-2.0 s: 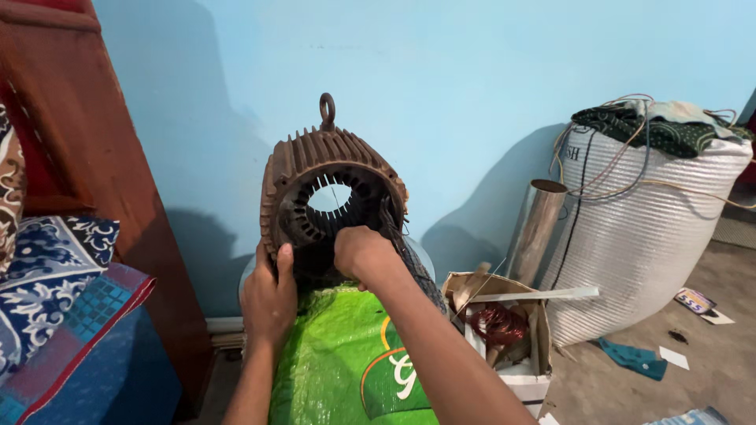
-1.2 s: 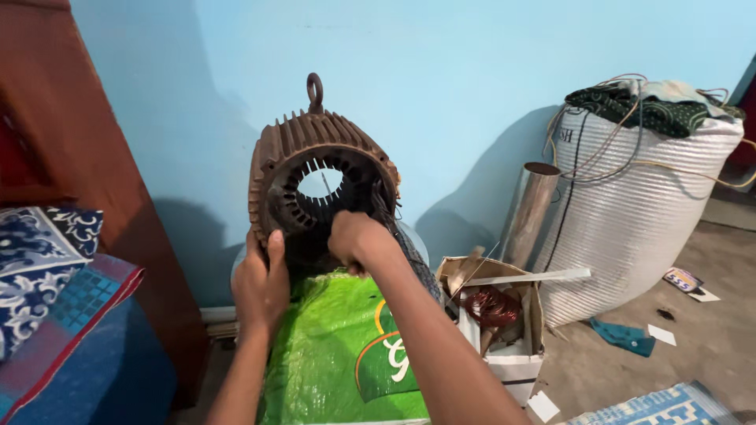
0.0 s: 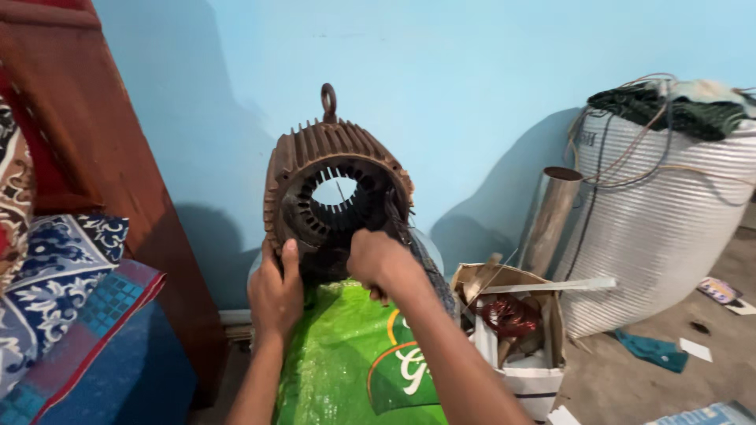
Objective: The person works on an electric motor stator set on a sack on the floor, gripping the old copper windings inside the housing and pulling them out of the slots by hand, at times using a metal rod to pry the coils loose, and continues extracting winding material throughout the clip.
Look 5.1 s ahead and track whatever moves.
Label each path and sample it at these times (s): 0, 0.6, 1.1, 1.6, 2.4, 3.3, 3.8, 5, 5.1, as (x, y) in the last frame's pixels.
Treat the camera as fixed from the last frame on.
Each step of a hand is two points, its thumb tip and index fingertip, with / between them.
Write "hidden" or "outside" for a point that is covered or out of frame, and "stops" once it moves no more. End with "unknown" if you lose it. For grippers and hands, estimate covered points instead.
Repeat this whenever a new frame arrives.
thin flat metal blade: (350, 220) (361, 253) (359, 268) (352, 223) (357, 255) (359, 261) (355, 237) (353, 235) (342, 262)
left hand: (292, 241)/(279, 235) (305, 262)/(290, 246) (360, 291)/(363, 287) (369, 245)/(360, 246) (364, 274)/(353, 244) (366, 278)/(341, 243) (378, 260)/(345, 221) (365, 250)/(346, 216) (352, 262)/(346, 229)
right hand: (365, 261)/(370, 275) (361, 267)/(359, 281) (401, 187)/(398, 196) (322, 126)/(334, 129) (373, 211)/(408, 167) (373, 224)/(391, 224) (385, 218)/(391, 205) (387, 219)/(391, 211) (388, 220)/(393, 211)

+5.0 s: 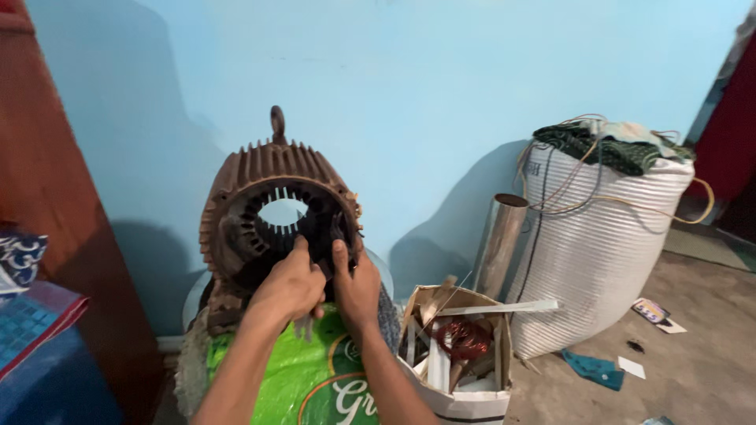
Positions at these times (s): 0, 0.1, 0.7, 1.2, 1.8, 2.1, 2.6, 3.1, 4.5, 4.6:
thin flat metal blade: (302, 257) (289, 285) (313, 271) (306, 256) (302, 257) (303, 253) (263, 225) (259, 250) (258, 236) (255, 252)
left hand: (314, 273)/(297, 238) (299, 286)/(297, 251) (332, 264)/(304, 240) (320, 269)/(309, 254) (312, 274)/(300, 245) (309, 267)/(297, 235) (268, 262)/(259, 238) (258, 296)/(257, 258) (256, 272)/(257, 263) (252, 290)/(252, 273)

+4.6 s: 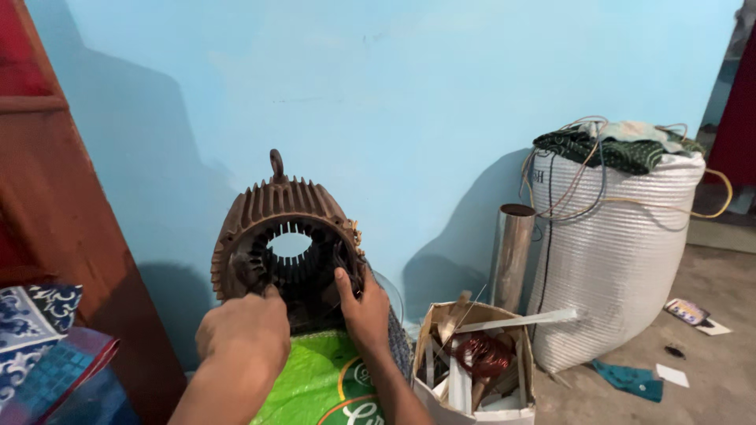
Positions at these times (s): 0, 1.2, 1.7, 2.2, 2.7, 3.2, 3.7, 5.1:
thin flat metal blade: (267, 284) (271, 282) (269, 284) (273, 268) (275, 267) (277, 277) (275, 273) (306, 286)
left hand: (266, 322)/(266, 305) (280, 312)/(267, 282) (268, 316)/(268, 292) (275, 312)/(276, 294) (276, 298)/(275, 293) (278, 324)/(273, 290) (281, 312)/(278, 291) (308, 332)/(296, 284)

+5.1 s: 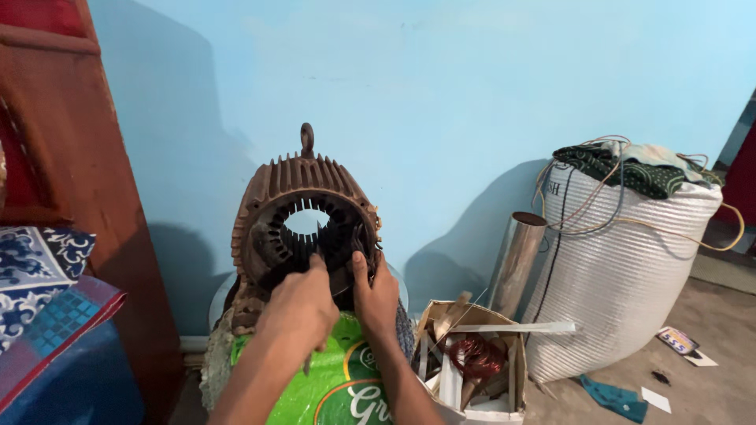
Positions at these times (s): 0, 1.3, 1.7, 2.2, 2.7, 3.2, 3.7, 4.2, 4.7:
thin flat metal blade: (317, 266) (325, 247) (324, 245) (323, 248) (303, 246) (305, 258) (303, 258) (307, 260) (304, 248)
left hand: (314, 311)/(305, 262) (347, 283)/(324, 265) (349, 270)/(335, 261) (350, 264)/(331, 265) (305, 267)/(295, 245) (323, 300)/(300, 259) (316, 307)/(294, 259) (329, 301)/(301, 264) (311, 305)/(309, 278)

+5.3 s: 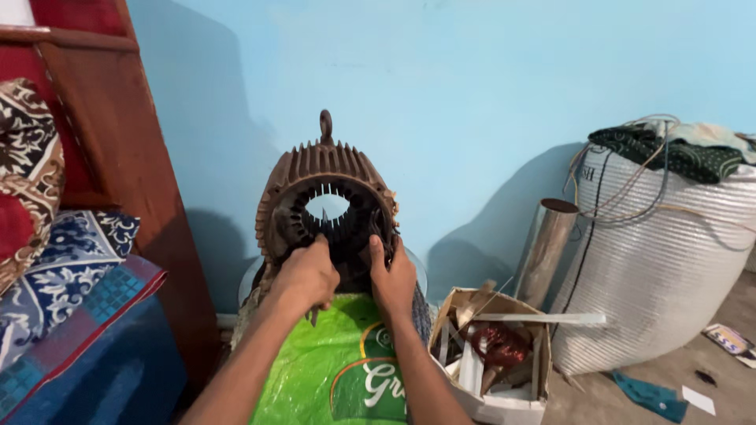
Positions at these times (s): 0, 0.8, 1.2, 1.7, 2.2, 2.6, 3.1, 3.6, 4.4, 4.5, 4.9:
left hand: (324, 273)/(321, 250) (326, 294)/(319, 252) (338, 276)/(326, 245) (326, 298)/(318, 256) (317, 304)/(314, 258) (326, 280)/(323, 236) (321, 287)/(322, 242) (334, 284)/(323, 240) (342, 266)/(329, 244) (339, 286)/(323, 247) (336, 299)/(325, 254)

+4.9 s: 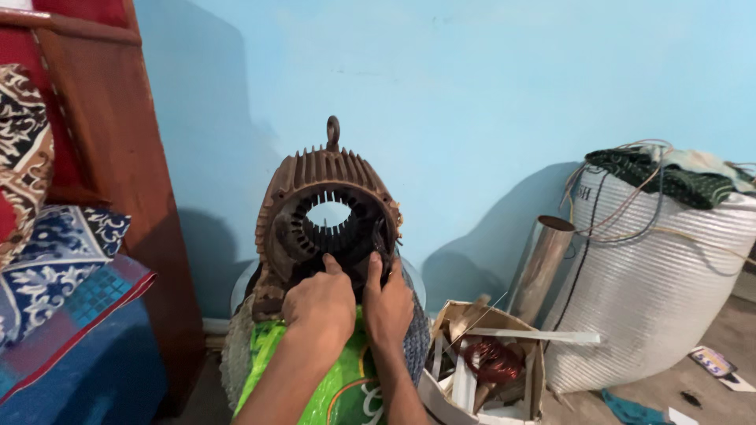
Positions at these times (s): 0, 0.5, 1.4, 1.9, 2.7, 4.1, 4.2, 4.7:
left hand: (330, 309)/(321, 261) (344, 301)/(323, 262) (337, 292)/(336, 271) (334, 285)/(326, 258) (334, 290)/(332, 274) (341, 286)/(321, 264) (335, 293)/(310, 255) (332, 282)/(324, 253)

